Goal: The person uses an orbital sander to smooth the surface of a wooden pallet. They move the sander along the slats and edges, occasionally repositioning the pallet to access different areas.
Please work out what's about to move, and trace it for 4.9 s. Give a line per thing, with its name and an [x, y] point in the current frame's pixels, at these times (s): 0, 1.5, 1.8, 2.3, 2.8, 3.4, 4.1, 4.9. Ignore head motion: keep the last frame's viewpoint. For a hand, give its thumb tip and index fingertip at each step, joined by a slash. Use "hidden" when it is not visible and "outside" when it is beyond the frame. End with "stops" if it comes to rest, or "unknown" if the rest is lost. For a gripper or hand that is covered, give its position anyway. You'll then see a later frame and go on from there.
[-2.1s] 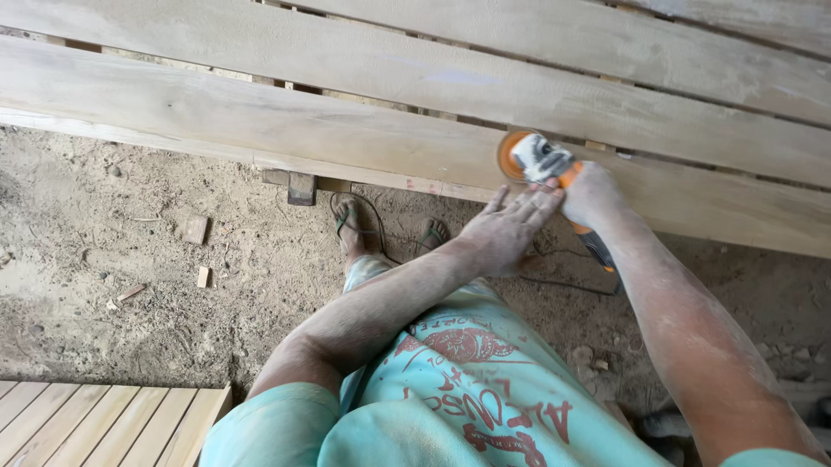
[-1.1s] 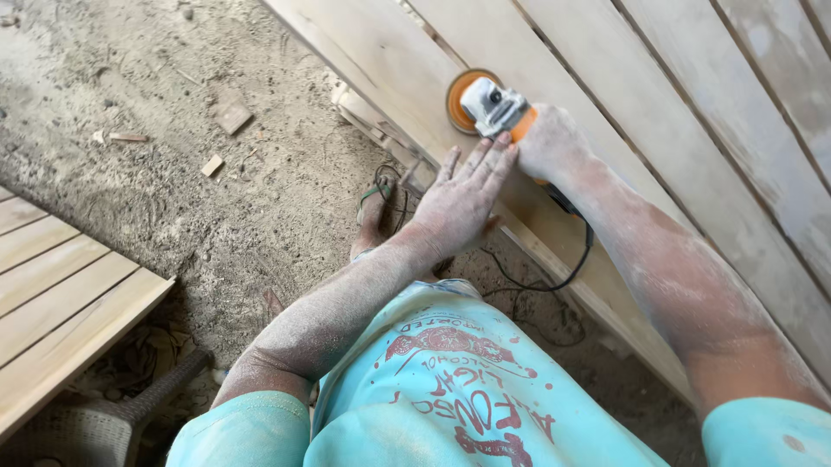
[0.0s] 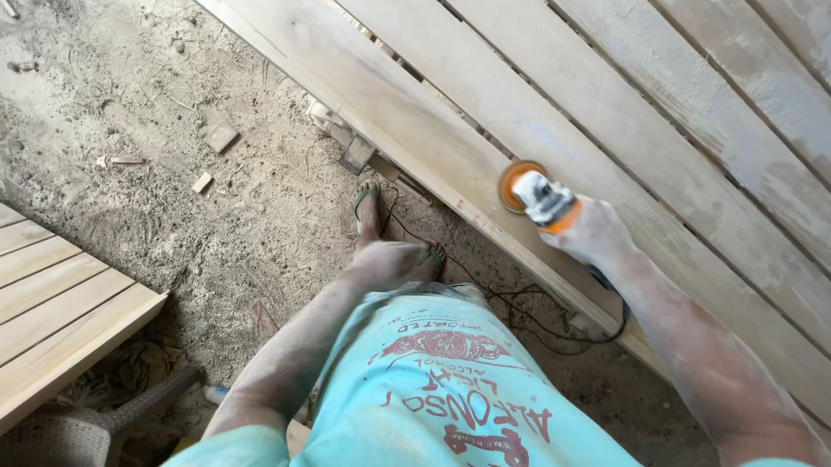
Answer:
orange corded power sander: [556, 211] [549, 236] [444, 136] [370, 30] [607, 254] [509, 135] [583, 344] [445, 184]
left hand: [419, 277]/[421, 246] [341, 286]/[331, 278] [312, 296]/[303, 294] [295, 273]/[288, 270] [326, 291]/[317, 288] [423, 207]/[429, 173] [455, 220]/[477, 198] [392, 254]/[395, 167]
right hand: [545, 234]/[556, 223] [535, 256]/[551, 241] [442, 160]/[446, 144] [362, 37]/[380, 16] [590, 270]/[607, 258] [495, 156]/[519, 144] [563, 330]/[585, 324] [422, 196]/[431, 176]

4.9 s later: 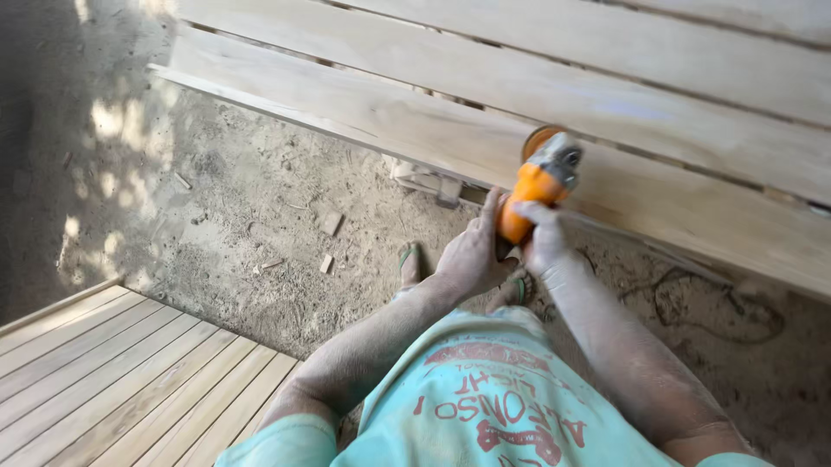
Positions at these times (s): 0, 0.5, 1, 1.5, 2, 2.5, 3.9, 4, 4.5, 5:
orange corded power sander: [536, 187] [298, 155] [403, 184] [456, 194] [283, 120] [148, 84] [506, 225] [495, 206] [316, 146] [528, 219]
left hand: [509, 264]/[486, 188] [308, 207]/[265, 155] [389, 249]/[371, 181] [428, 260]/[422, 185] [280, 177]/[253, 120] [163, 134]/[129, 92] [478, 286]/[470, 208] [470, 277]/[462, 202] [339, 203]/[296, 154] [529, 286]/[493, 212]
right hand: [519, 204]/[520, 185] [287, 162]/[293, 159] [393, 194]/[395, 184] [447, 202]/[447, 190] [277, 133]/[289, 126] [133, 97]/[146, 98] [495, 229]/[499, 209] [483, 221]/[489, 205] [301, 156]/[305, 154] [512, 228]/[506, 212]

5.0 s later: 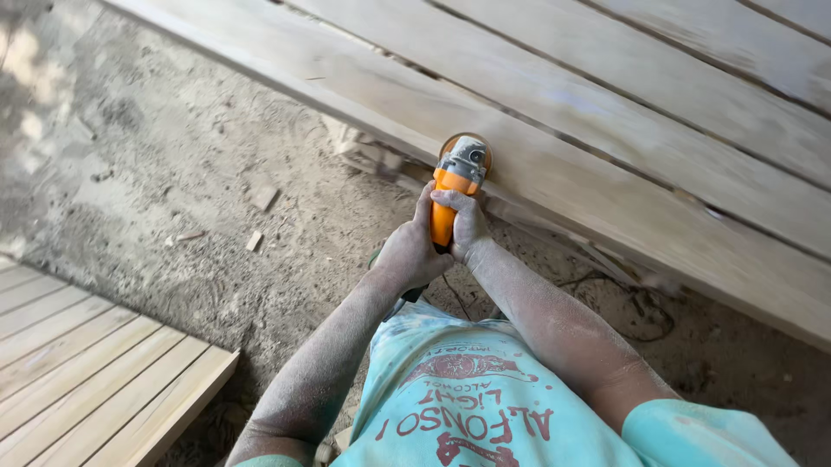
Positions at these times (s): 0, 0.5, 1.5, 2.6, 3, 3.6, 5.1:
orange corded power sander: [454, 185] [731, 317] [449, 183] outside [706, 304] outside outside
left hand: [449, 254]/[421, 175] [684, 370]/[704, 296] [465, 250]/[420, 189] [828, 434]/outside [701, 372]/[679, 303] outside outside
right hand: [438, 193]/[435, 179] [712, 314]/[703, 291] [432, 200]/[424, 189] outside [703, 321]/[670, 297] outside outside

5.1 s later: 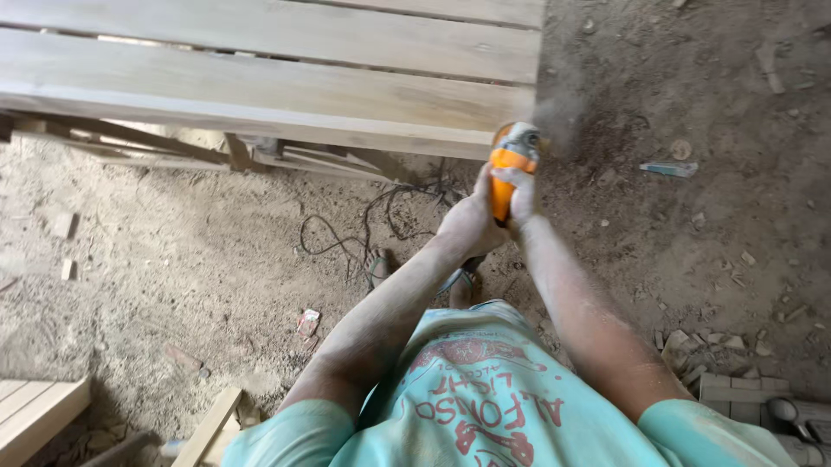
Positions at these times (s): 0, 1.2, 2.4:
orange corded power sander: [510, 163] [181, 116] outside
left hand: [501, 227]/[478, 162] [186, 185]/[147, 123] outside
right hand: [500, 172]/[496, 157] [188, 128]/[194, 115] outside

